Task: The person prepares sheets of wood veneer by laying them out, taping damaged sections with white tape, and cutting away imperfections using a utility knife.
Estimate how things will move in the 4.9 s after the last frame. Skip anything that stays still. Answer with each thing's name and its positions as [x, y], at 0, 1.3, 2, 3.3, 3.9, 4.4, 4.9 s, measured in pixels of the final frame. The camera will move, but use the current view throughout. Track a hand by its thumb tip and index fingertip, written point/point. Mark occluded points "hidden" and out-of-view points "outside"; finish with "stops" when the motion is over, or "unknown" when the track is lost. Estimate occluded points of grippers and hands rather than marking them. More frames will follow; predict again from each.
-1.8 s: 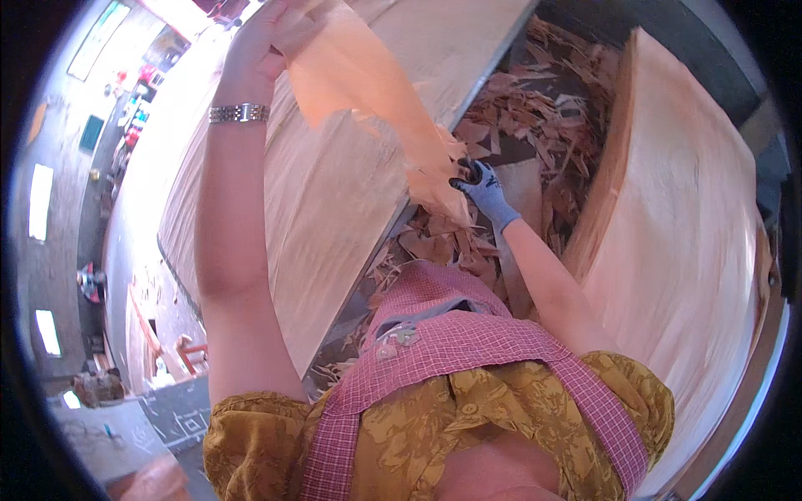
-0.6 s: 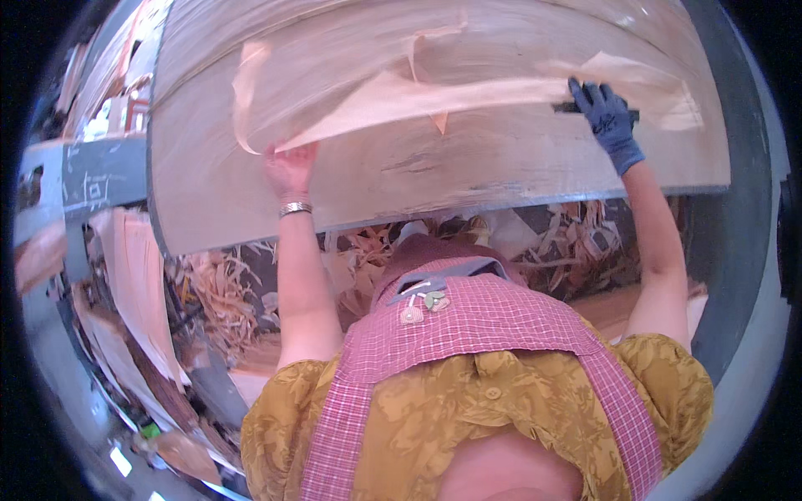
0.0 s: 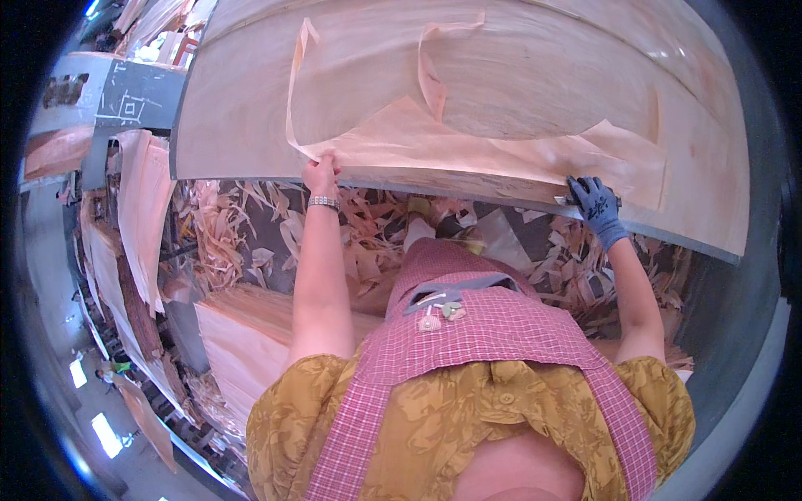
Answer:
narrow irregular veneer patch: [457, 150] [454, 166] [404, 171] [457, 168] [438, 160] [435, 169] [446, 167]
utility knife: [569, 200] [563, 205] [329, 156] [415, 111] [420, 121] [418, 120] [466, 155]
long curved veneer offcut: [294, 94] [279, 131] [270, 136] [272, 153] stops
left hand: [331, 150]/[329, 154] [324, 164]/[315, 178] [338, 165]/[287, 165] [397, 147]/[391, 119] [392, 146]/[379, 120] [395, 148]/[401, 126] [408, 150]/[402, 123]
right hand: [581, 199]/[571, 179] [560, 204]/[565, 194] [343, 152]/[338, 147] [427, 110]/[423, 104] [429, 131]/[431, 124] [429, 134]/[435, 127] [476, 168]/[482, 159]

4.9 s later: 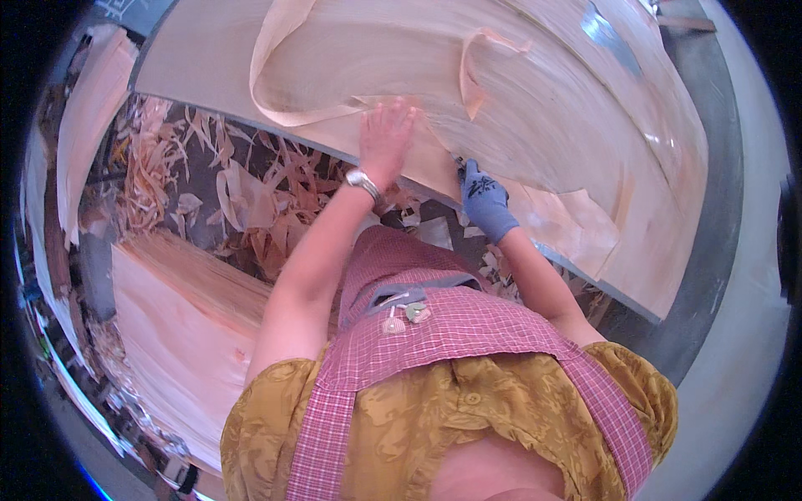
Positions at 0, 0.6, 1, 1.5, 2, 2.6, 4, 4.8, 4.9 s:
narrow irregular veneer patch: [439, 169] [474, 194] [489, 197] [492, 197] [474, 189] [427, 162] stops
utility knife: [460, 164] [493, 185] [544, 233] [561, 228] [525, 235] [488, 196] hidden outside hidden
short curled veneer scrap: [471, 59] [471, 59] [471, 59] [471, 59] [471, 59] [471, 59] [677, 150] outside outside
angular veneer offcut: [579, 219] [579, 219] [579, 219] [594, 223] [631, 302] [631, 302] hidden hidden hidden
left hand: [409, 139]/[415, 111] [452, 191]/[458, 156] [450, 191]/[457, 157] [449, 193]/[456, 157] [454, 191]/[463, 149] [369, 97]/[367, 96] [161, 94]/[156, 93] unknown
right hand: [465, 180]/[473, 173] [504, 197]/[503, 188] [546, 245]/[549, 234] [566, 233]/[573, 220] [533, 232]/[536, 228] [491, 206]/[503, 197] [675, 157]/[679, 154] outside unknown

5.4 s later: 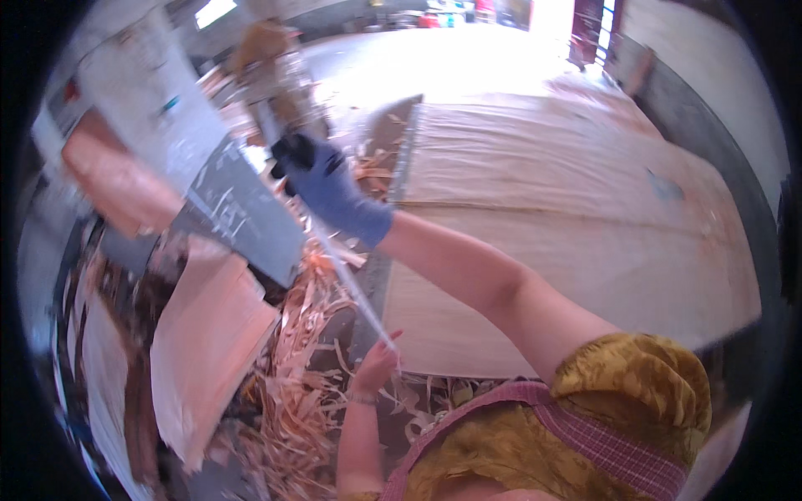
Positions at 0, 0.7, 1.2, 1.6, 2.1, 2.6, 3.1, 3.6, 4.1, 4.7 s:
utility knife: [286, 157] [491, 241] [661, 385] [640, 387] [619, 387] [642, 351] [653, 352] [675, 352] [671, 367] [691, 355]
white tape strip: [345, 276] [359, 181] [635, 364] [624, 371] [601, 375] [636, 345] [641, 375] [663, 367] [666, 363] [697, 342]
left hand: [393, 353]/[400, 336] [417, 194]/[449, 185] [632, 319]/[628, 325] [613, 348]/[604, 350] [591, 366]/[587, 358] [598, 378]/[603, 359] [620, 355]/[629, 338] [648, 350]/[658, 339] [665, 351]/[676, 341] [683, 353]/[691, 343]
right hand: [285, 158]/[280, 158] [478, 251]/[487, 216] [662, 381]/[654, 375] [639, 390]/[634, 387] [616, 390]/[610, 392] [636, 356]/[632, 358] [646, 353]/[642, 355] [670, 352]/[668, 352] [667, 367]/[664, 367] [691, 348]/[689, 348]

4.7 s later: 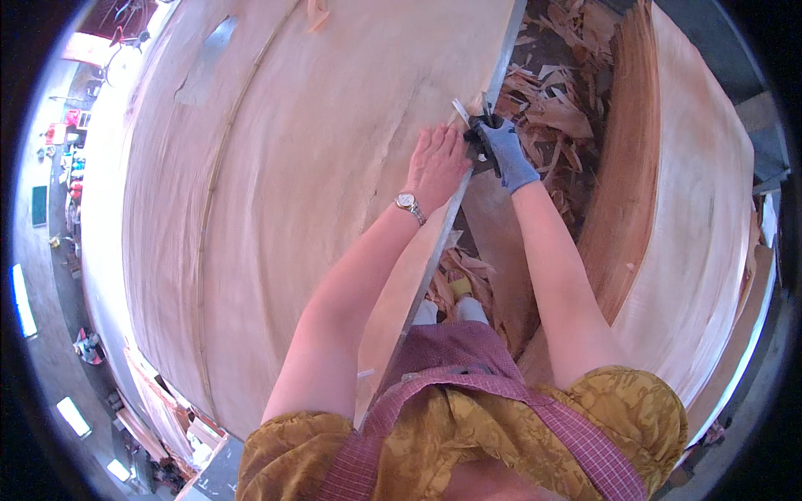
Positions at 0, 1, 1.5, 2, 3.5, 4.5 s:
narrow irregular veneer patch: [414, 269] [414, 269] [436, 256] [408, 296] hidden [426, 207]
utility knife: [487, 123] [396, 304] [466, 246] [437, 228] [520, 225] outside
large veneer sheet with a hole: [251, 163] [251, 163] [251, 251] [237, 247] hidden [237, 151]
wide folded veneer piece: [499, 244] [499, 244] [499, 244] [499, 244] [499, 213] hidden
white tape strip: [466, 119] [396, 369] [389, 292] stops
left hand: [465, 160]/[460, 128] [418, 158]/[407, 142] [418, 252]/[405, 250] [395, 246]/[382, 246] [431, 269]/[393, 235] [389, 208]/[361, 190]
right hand: [473, 118]/[470, 121] [392, 343]/[404, 307] [458, 256]/[465, 246] [425, 215]/[424, 216] [517, 228]/[521, 221] outside

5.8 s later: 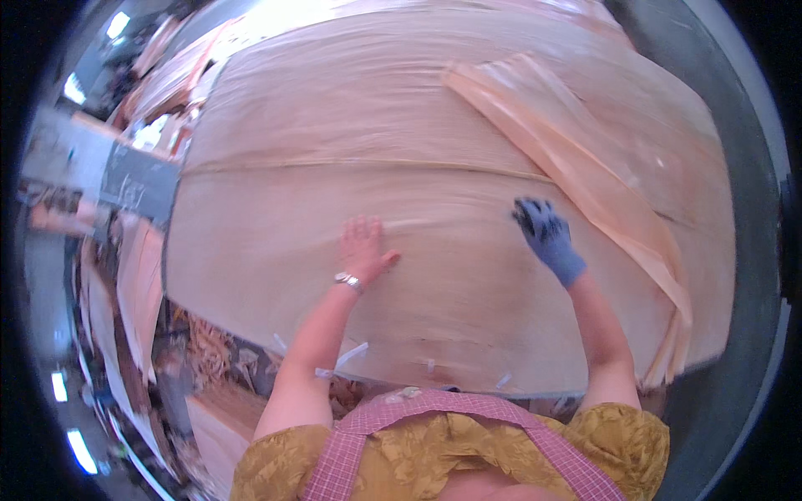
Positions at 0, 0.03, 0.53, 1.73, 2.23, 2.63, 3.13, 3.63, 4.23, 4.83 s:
utility knife: [519, 215] [506, 195] [487, 209] [491, 274] [509, 298] [534, 234] [520, 322] [536, 335] [651, 330] [637, 326]
large veneer sheet with a hole: [426, 188] [423, 186] [373, 191] [389, 184] [401, 192] [409, 181] [405, 200] [451, 236] [591, 290] [591, 290]
thin bamboo stick: [420, 164] [422, 163] [380, 190] [400, 242] [401, 273] [412, 204] [403, 286] [456, 303] [518, 329] [518, 329]
wide folded veneer piece: [589, 169] [589, 169] [589, 169] [589, 169] [589, 169] [589, 169] [589, 169] [589, 169] [610, 295] [687, 220]
left hand: [397, 254]/[379, 218] [399, 253]/[381, 217] [403, 249]/[385, 218] [318, 272]/[301, 245] [316, 291]/[300, 265] [338, 229]/[322, 204] [331, 299]/[314, 271] [339, 281]/[321, 264] [582, 255]/[595, 234] [698, 54]/[697, 37]
right hand: [527, 223]/[528, 209] [519, 203]/[519, 190] [501, 209]/[496, 198] [501, 267]/[503, 256] [521, 292]/[521, 277] [546, 227]/[547, 213] [534, 311]/[540, 294] [554, 331]/[561, 313] [649, 336]/[655, 330] [645, 329]/[648, 316]

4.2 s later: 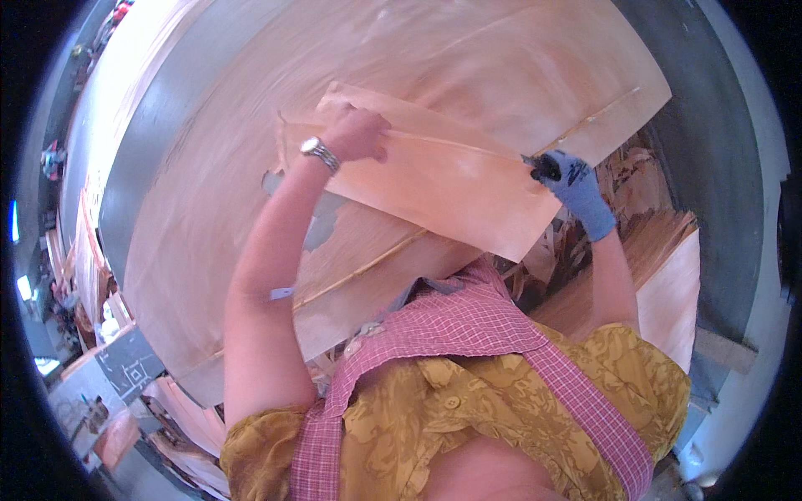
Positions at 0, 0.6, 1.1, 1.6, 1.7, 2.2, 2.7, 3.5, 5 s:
utility knife: [536, 164] [487, 190] [452, 7] [417, 228] [416, 230] [414, 79] outside [452, 75] [245, 259]
wide folded veneer piece: [439, 175] [443, 21] [243, 12] [275, 166] [292, 197] [253, 253] [252, 196] [211, 165] [236, 253]
right hand: [537, 174]/[544, 160] [501, 188]/[496, 169] [458, 9]/outside [414, 218]/[398, 198] [410, 218]/[394, 198] [421, 85]/[414, 66] outside [474, 71]/[448, 44] [258, 264]/[255, 253]

